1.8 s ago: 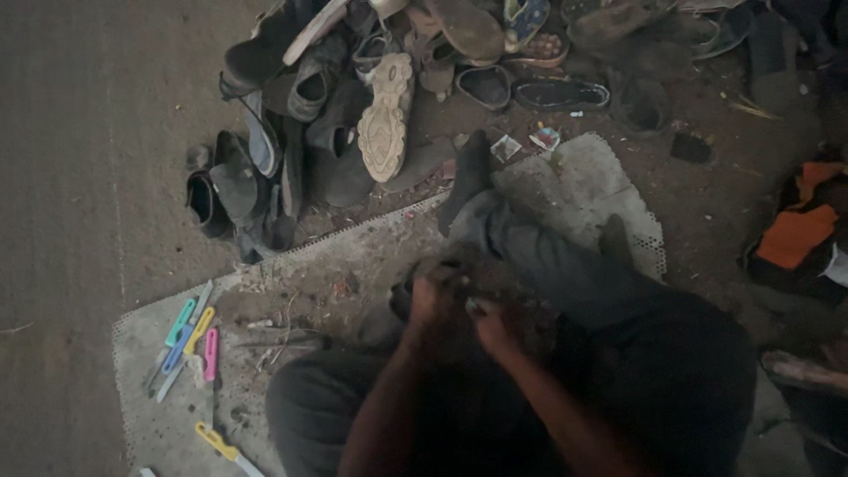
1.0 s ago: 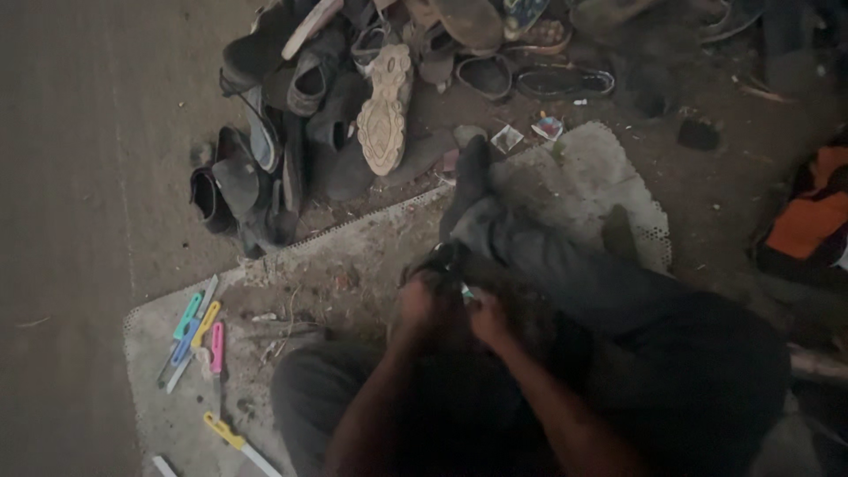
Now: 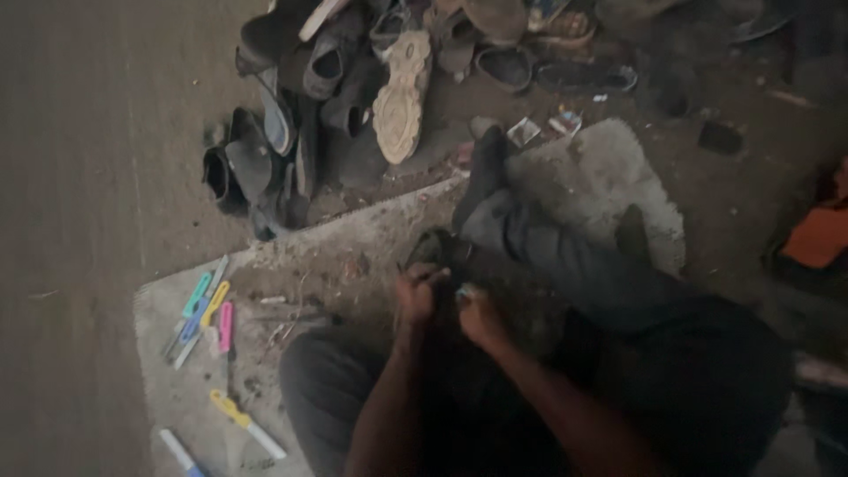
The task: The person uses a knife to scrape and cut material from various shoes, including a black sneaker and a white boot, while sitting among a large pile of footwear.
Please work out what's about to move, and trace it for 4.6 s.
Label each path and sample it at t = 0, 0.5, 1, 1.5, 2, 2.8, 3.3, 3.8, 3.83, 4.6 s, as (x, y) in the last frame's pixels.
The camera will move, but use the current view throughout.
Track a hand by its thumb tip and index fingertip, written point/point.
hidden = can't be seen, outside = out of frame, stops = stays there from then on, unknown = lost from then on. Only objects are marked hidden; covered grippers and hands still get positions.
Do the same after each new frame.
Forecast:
teal-handled knife: (462, 294) (465, 332) (464, 357) (469, 329) (478, 298) (469, 357) (473, 283) (459, 302) (465, 305) (509, 293)
black sneaker: (435, 260) (427, 265) (422, 269) (435, 262) (432, 242) (436, 246) (403, 248) (387, 272) (384, 275) (387, 256)
left hand: (443, 277)/(440, 274) (438, 274)/(433, 270) (423, 274)/(421, 283) (426, 306)/(426, 294) (458, 282)/(449, 277) (443, 269)/(450, 273) (431, 284)/(428, 286) (420, 298)/(413, 298) (422, 302)/(415, 302) (434, 279)/(411, 266)
right hand: (463, 300)/(463, 292) (465, 332)/(461, 324) (466, 361)/(466, 354) (471, 333)/(469, 324) (482, 303)/(477, 296) (470, 374)/(468, 363) (485, 300)/(481, 284) (477, 322)/(464, 311) (479, 322)/(465, 310) (518, 310)/(513, 301)

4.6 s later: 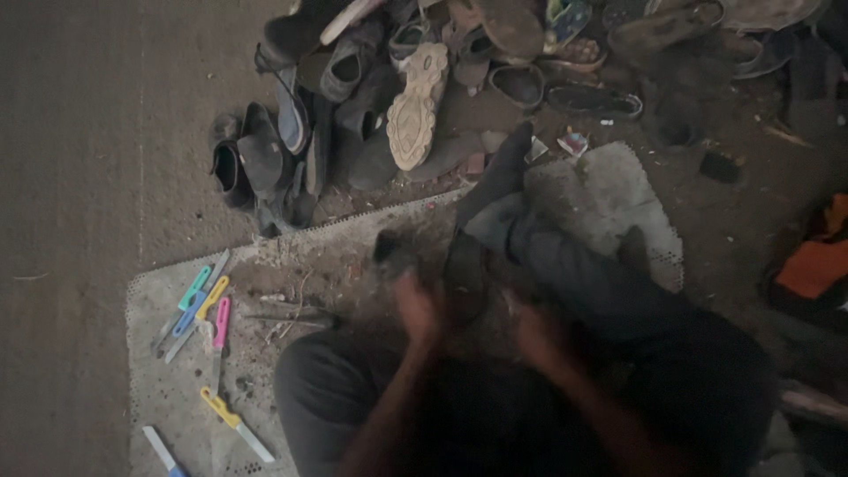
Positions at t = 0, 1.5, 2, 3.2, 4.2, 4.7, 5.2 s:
teal-handled knife: (510, 302) (502, 279) (539, 304) (441, 309) (504, 295) (475, 283) (480, 313)
white sneaker with pink lining: (416, 107) (416, 107) (416, 107) (388, 272) (401, 237) (404, 251) (408, 258)
left hand: (438, 283)/(415, 269) (447, 276)/(433, 277) (399, 308)/(405, 305) (314, 245)/(309, 242) (370, 227)/(374, 215) (395, 214)/(382, 188) (399, 208)/(384, 188)
right hand: (518, 320)/(513, 310) (488, 292)/(499, 297) (533, 337)/(540, 329) (445, 286)/(446, 272) (513, 307)/(515, 301) (485, 285)/(482, 279) (490, 314)/(489, 318)

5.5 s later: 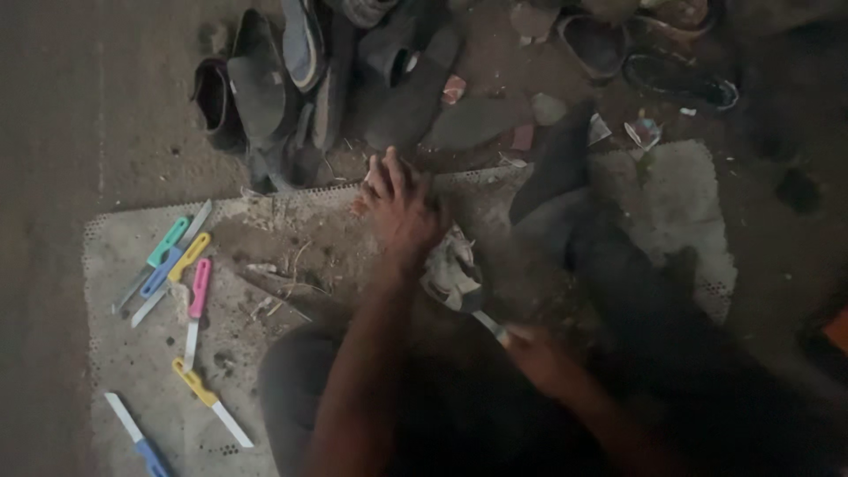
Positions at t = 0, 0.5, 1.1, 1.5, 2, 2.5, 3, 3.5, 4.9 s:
teal-handled knife: (494, 329) (466, 343) (525, 264) (519, 268) (508, 297) (533, 330) (518, 304) (478, 268) (494, 367)
white sneaker with pink lining: (439, 256) (443, 259) (448, 260) (427, 261) (435, 251) (426, 288) (448, 270) (447, 278) (449, 251)
left hand: (440, 196)/(424, 174) (438, 199)/(423, 176) (467, 264)/(445, 239) (505, 268)/(502, 239) (507, 260)/(507, 230) (477, 231)/(456, 226) (470, 239)/(459, 223) (464, 237)/(455, 229) (465, 272)/(452, 251)
right hand: (503, 333)/(501, 340) (469, 353)/(469, 353) (529, 271)/(529, 261) (528, 277)/(530, 268) (510, 310)/(508, 299) (543, 353)/(538, 363) (522, 320)/(518, 314) (481, 273)/(478, 265) (498, 377)/(494, 371)

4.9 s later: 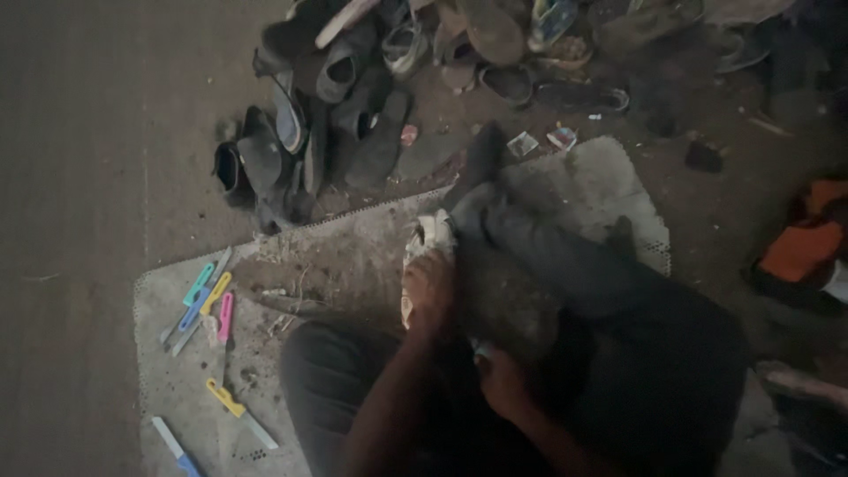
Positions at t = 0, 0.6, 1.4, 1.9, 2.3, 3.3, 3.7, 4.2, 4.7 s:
teal-handled knife: (477, 348) (477, 329) (469, 339) (465, 346) (493, 305) (455, 325) (478, 350) (484, 345) (488, 316)
left hand: (439, 269)/(426, 253) (438, 253)/(423, 259) (415, 259)/(414, 252) (401, 256)/(401, 246) (413, 256)/(394, 247) (441, 302)/(437, 286) (462, 307)/(463, 291) (469, 273)/(470, 259) (433, 288)/(430, 277)
right hand: (480, 355)/(479, 354) (479, 332)/(485, 327) (473, 348)/(473, 345) (464, 348)/(464, 355) (491, 311)/(495, 295) (464, 322)/(466, 327) (488, 358)/(487, 362) (475, 354)/(475, 360) (497, 328)/(496, 339)

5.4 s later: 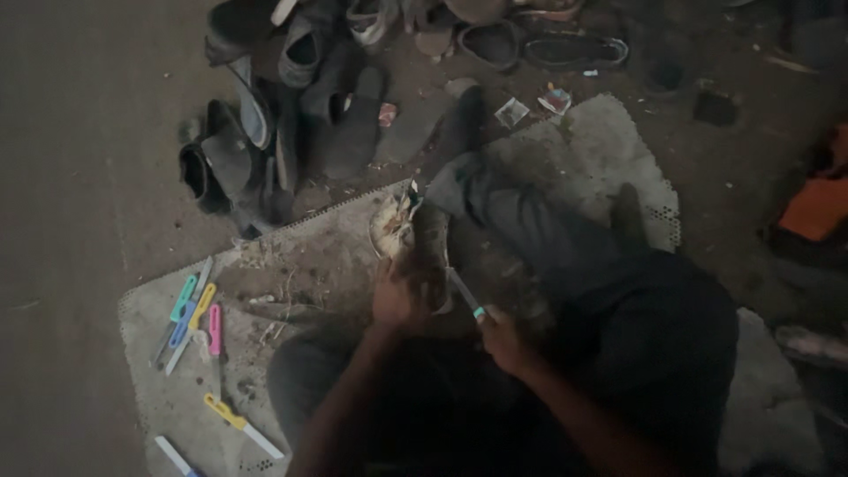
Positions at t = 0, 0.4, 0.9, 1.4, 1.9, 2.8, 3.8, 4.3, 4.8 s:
teal-handled knife: (473, 303) (446, 284) (452, 313) (499, 352) (467, 321) (481, 301) (474, 329) (474, 266) (466, 295)
white sneaker with pink lining: (404, 238) (399, 242) (396, 242) (394, 249) (402, 242) (418, 255) (420, 265) (411, 264) (401, 269)
left hand: (430, 285)/(437, 274) (433, 296)/(433, 284) (422, 284)/(425, 278) (444, 297)/(444, 278) (441, 303)/(441, 289) (461, 290)/(461, 283) (467, 329)/(474, 286) (458, 233)/(440, 218) (430, 251)/(412, 230)
right hand: (480, 313)/(475, 312) (452, 297)/(447, 292) (465, 326)/(460, 317) (503, 359)/(501, 355) (472, 332)/(477, 327) (478, 325)/(482, 319) (480, 335)/(477, 332) (489, 276)/(485, 270) (474, 306)/(472, 297)

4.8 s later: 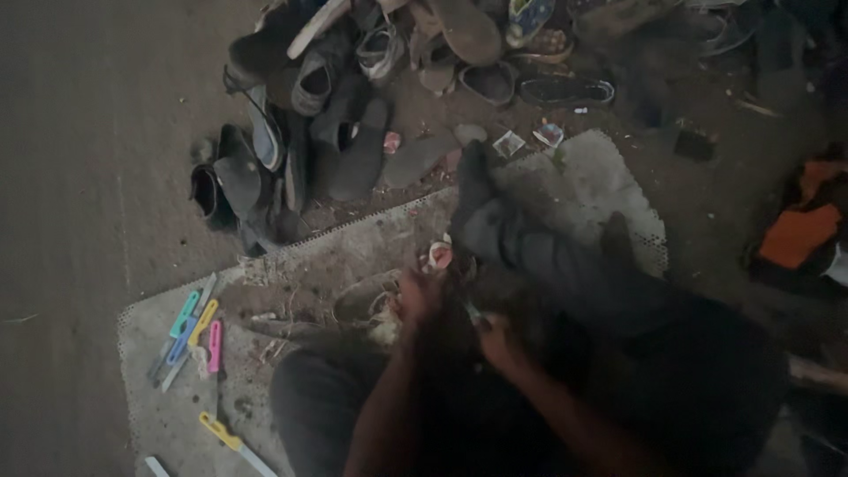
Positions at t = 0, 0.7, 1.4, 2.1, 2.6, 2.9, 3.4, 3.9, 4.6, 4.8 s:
teal-handled knife: (474, 315) (474, 337) (473, 289) (452, 306) (452, 312) (445, 335) (446, 375) (489, 343) (512, 384) (537, 349)
white sneaker with pink lining: (413, 288) (385, 285) (420, 270) (403, 267) (405, 273) (400, 272) (408, 270) (257, 275) hidden hidden
beige sneaker sole: hidden hidden hidden hidden hidden hidden hidden (462, 263) (435, 294) (409, 292)
left hand: (443, 270)/(425, 250) (400, 248)/(383, 246) (430, 271)/(395, 244) (408, 266)/(390, 252) (401, 272)/(397, 260) (399, 262)/(401, 259) (399, 259)/(401, 256) (247, 339)/(231, 247) (423, 294)/(420, 288) (421, 301)/(424, 291)
right hand: (483, 326)/(480, 317) (478, 346)/(480, 344) (480, 299)/(483, 294) (462, 312)/(463, 308) (455, 322)/(456, 318) (452, 334)/(451, 334) (465, 381)/(463, 382) (501, 357)/(500, 348) (515, 403)/(524, 405) (513, 360)/(526, 366)

